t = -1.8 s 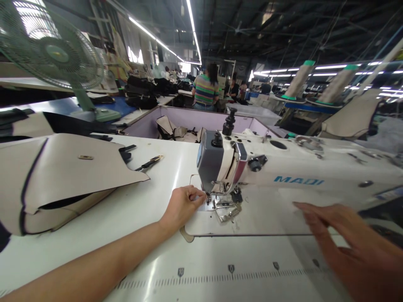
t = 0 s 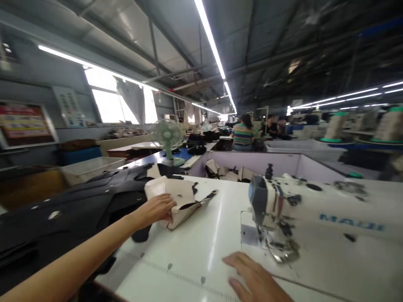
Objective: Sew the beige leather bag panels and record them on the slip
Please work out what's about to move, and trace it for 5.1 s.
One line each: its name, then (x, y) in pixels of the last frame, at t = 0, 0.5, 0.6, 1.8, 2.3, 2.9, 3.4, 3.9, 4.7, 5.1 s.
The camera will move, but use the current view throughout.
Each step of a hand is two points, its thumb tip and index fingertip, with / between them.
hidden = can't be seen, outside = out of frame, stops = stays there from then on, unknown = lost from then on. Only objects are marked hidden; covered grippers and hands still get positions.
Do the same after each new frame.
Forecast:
beige leather bag panel assembly: (171, 198) (179, 232) (185, 233) (195, 230) (195, 220) (195, 230) (194, 224) (198, 226) (198, 229) (192, 235)
left hand: (176, 219)/(178, 208) (214, 282)/(212, 282) (220, 282)/(225, 274) (261, 259)/(254, 234) (237, 242)/(231, 248) (248, 236)/(251, 228) (249, 236)/(258, 233) (251, 239)/(256, 249) (253, 236)/(256, 243) (246, 260)/(261, 254)
right hand: (236, 281)/(226, 263) (233, 267)/(238, 275) (243, 291)/outside (245, 295)/(241, 284) (253, 286)/(245, 266) (258, 274)/(251, 258) (257, 267)/(249, 256) (247, 291)/(253, 264) (276, 268)/(264, 266) (265, 291)/(257, 289)

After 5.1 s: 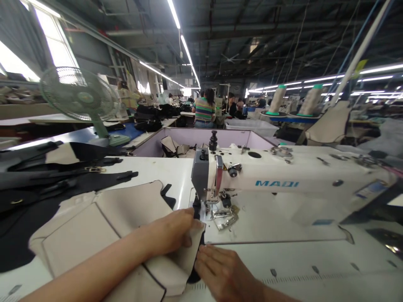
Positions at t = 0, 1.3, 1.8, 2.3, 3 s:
beige leather bag panel assembly: (117, 235) (129, 243) (127, 227) (128, 228) (134, 216)
left hand: (186, 242)/(203, 230) (193, 220)/(192, 226) (200, 221)/(202, 226) unknown
right hand: (201, 270)/(193, 270) (191, 294)/(195, 291) (205, 263)/(202, 260) (210, 252)/(201, 242) (206, 247)/(199, 238)

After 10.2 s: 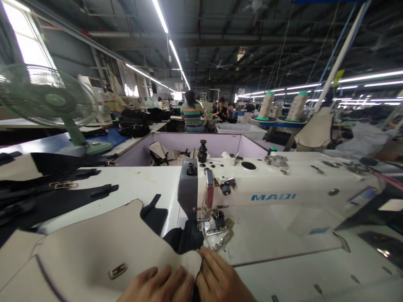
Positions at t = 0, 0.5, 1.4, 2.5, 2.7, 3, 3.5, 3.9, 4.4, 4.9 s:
beige leather bag panel assembly: (94, 260) (95, 256) (84, 261) (104, 244) (106, 244) (105, 248) (95, 266) (95, 258) (105, 254) (102, 256)
right hand: (207, 274)/(195, 268) (202, 268)/(193, 264) (197, 279)/(190, 279) (201, 263)/(197, 274) (202, 263)/(196, 267) outside/(196, 291) (200, 276)/(175, 282) (195, 264)/(185, 270) (209, 260)/(206, 267) (209, 266)/(202, 268)

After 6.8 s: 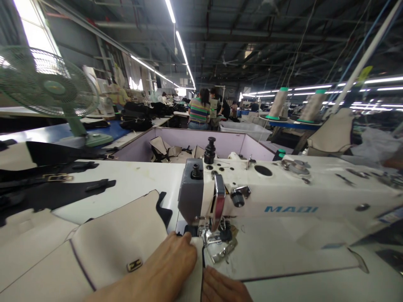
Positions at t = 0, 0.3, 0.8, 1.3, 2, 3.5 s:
beige leather bag panel assembly: (101, 252) (102, 248) (101, 252) (104, 248) (104, 252) (74, 293)
left hand: (185, 259)/(188, 261) (184, 256)/(190, 254) (184, 253)/(190, 255) (184, 251)/(193, 244) (187, 251)/(191, 248) outside/(176, 297)

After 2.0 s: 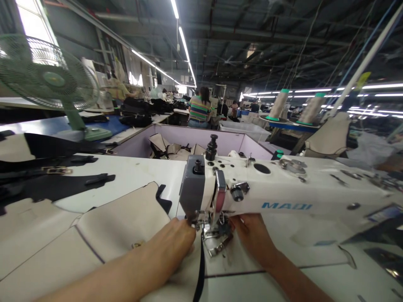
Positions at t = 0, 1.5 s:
beige leather bag panel assembly: (104, 243) (80, 278)
left hand: (185, 245)/(189, 242) outside/(175, 285)
right hand: (230, 213)/(229, 227) outside

